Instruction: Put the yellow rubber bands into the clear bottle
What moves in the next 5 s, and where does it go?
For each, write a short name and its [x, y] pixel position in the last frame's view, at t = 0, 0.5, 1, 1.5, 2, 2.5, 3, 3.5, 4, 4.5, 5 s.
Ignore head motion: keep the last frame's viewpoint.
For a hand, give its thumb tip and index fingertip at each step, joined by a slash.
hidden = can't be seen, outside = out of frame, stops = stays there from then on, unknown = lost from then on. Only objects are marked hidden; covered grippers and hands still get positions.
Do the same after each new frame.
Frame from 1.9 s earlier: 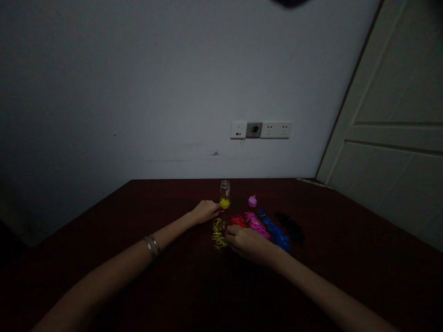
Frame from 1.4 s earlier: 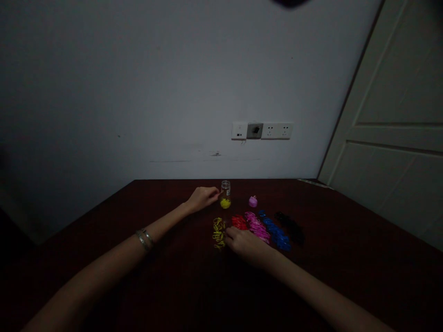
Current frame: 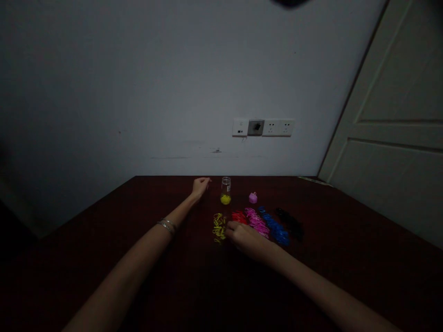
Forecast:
bunch of yellow rubber bands: [226, 227] [220, 217] [225, 190] [225, 172] [224, 173] hidden hidden hidden hidden hidden hidden
yellow rubber band: hidden hidden hidden hidden [232, 214] [232, 214] [232, 214] [232, 214] [232, 214] [231, 202] [224, 176]
left hand: [209, 178]/[211, 182] [207, 187]/[210, 191] [207, 187]/[210, 192] [206, 187]/[209, 192] [206, 187]/[209, 192] [206, 187]/[210, 192] [208, 188]/[210, 191] [213, 193]/[212, 198] [228, 215]/[229, 214] [227, 204]/[228, 205] [222, 177]/[222, 178]
right hand: [231, 236]/[229, 239] [225, 217]/[221, 217] [228, 189]/[226, 190] [228, 173]/[226, 172] [227, 174]/[224, 173] [228, 175]/[225, 174] [243, 181]/[240, 180] [268, 199]/[262, 196] [266, 198]/[261, 198] [267, 194]/[261, 192] [247, 179]/[243, 176]

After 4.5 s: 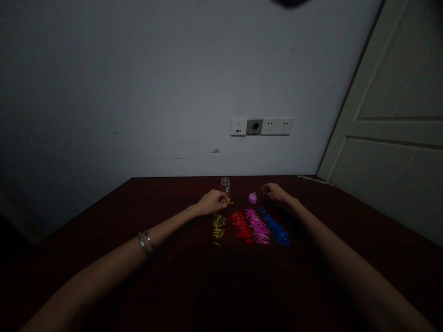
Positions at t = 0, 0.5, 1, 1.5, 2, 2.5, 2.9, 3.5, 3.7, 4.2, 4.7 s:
yellow rubber band: [230, 203] [223, 177] [222, 175] hidden hidden hidden hidden hidden hidden hidden hidden
small pinch of yellow rubber bands: [211, 207] [211, 207] [211, 207] [211, 207] [211, 207] [210, 208] [213, 206] [212, 200] [212, 179] [225, 176] [225, 178]
left hand: [226, 205]/[228, 206] [221, 178]/[221, 179] [219, 175]/[222, 176] [209, 176]/[210, 178] [199, 200]/[201, 199] [208, 212]/[209, 205] [214, 209]/[212, 206] [208, 201]/[210, 202] [210, 181]/[210, 182] [224, 177]/[225, 178] [225, 179]/[226, 178]
right hand: [267, 194]/[261, 192] [246, 179]/[242, 176] [233, 173]/[229, 167] [229, 177]/[224, 170] [230, 178]/[226, 173] [219, 247]/[214, 232] [219, 238]/[216, 238] stops

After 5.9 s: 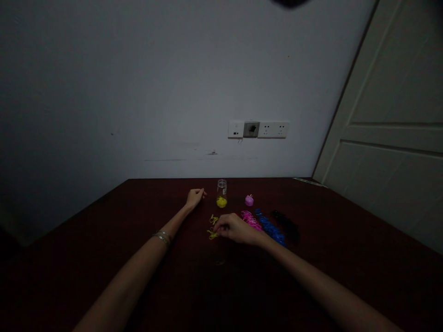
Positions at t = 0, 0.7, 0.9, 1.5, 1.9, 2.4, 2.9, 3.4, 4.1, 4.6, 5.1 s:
bunch of yellow rubber bands: [214, 232] [223, 176] [222, 178] hidden hidden hidden hidden hidden hidden hidden hidden
yellow rubber band: [221, 263] [221, 263] [221, 263] [221, 263] [221, 263] [218, 257] [217, 254] [216, 252] stops
bunch of yellow rubber bands: hidden hidden hidden hidden hidden [217, 226] [219, 231] [219, 226] [222, 177] [222, 180] hidden
left hand: [204, 189]/[206, 196] [207, 192]/[208, 199] [207, 193]/[208, 199] [207, 192]/[208, 199] [209, 192]/[208, 199] [219, 215]/[217, 214] [216, 232]/[221, 231] [214, 228]/[216, 228] [218, 178]/[220, 179] [220, 181]/[221, 182] [206, 190]/[206, 195]
right hand: [221, 233]/[214, 235] [226, 176]/[222, 175] [225, 177]/[220, 176] [227, 209]/[220, 208] [231, 265]/[220, 257] [226, 258]/[219, 259] [222, 255]/[222, 258] [222, 252]/[222, 254] stops

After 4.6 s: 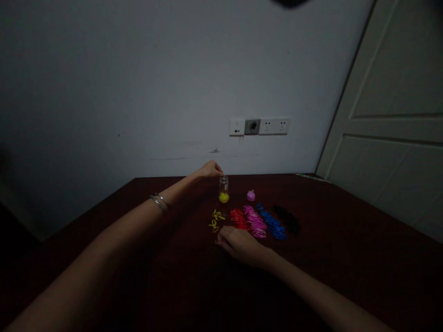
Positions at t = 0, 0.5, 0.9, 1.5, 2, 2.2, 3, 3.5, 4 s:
yellow rubber band: [216, 243] [215, 241] [227, 202] [224, 174] hidden hidden hidden hidden hidden
bunch of yellow rubber bands: [219, 216] [219, 216] [219, 216] [219, 216] [219, 216] [219, 216] [221, 217] [219, 208] [221, 172]
left hand: [222, 177]/[222, 178] [208, 187]/[209, 191] [205, 188]/[206, 193] [204, 189]/[206, 194] [204, 190]/[206, 194] [204, 189]/[206, 194] [219, 218]/[223, 216] [216, 208]/[221, 208] [220, 171]/[221, 172]
right hand: [222, 242]/[222, 244] [221, 242]/[221, 244] [230, 201]/[229, 203] [226, 174]/[224, 175] [227, 177]/[224, 177] [225, 202]/[223, 201] [231, 255]/[228, 256] stops

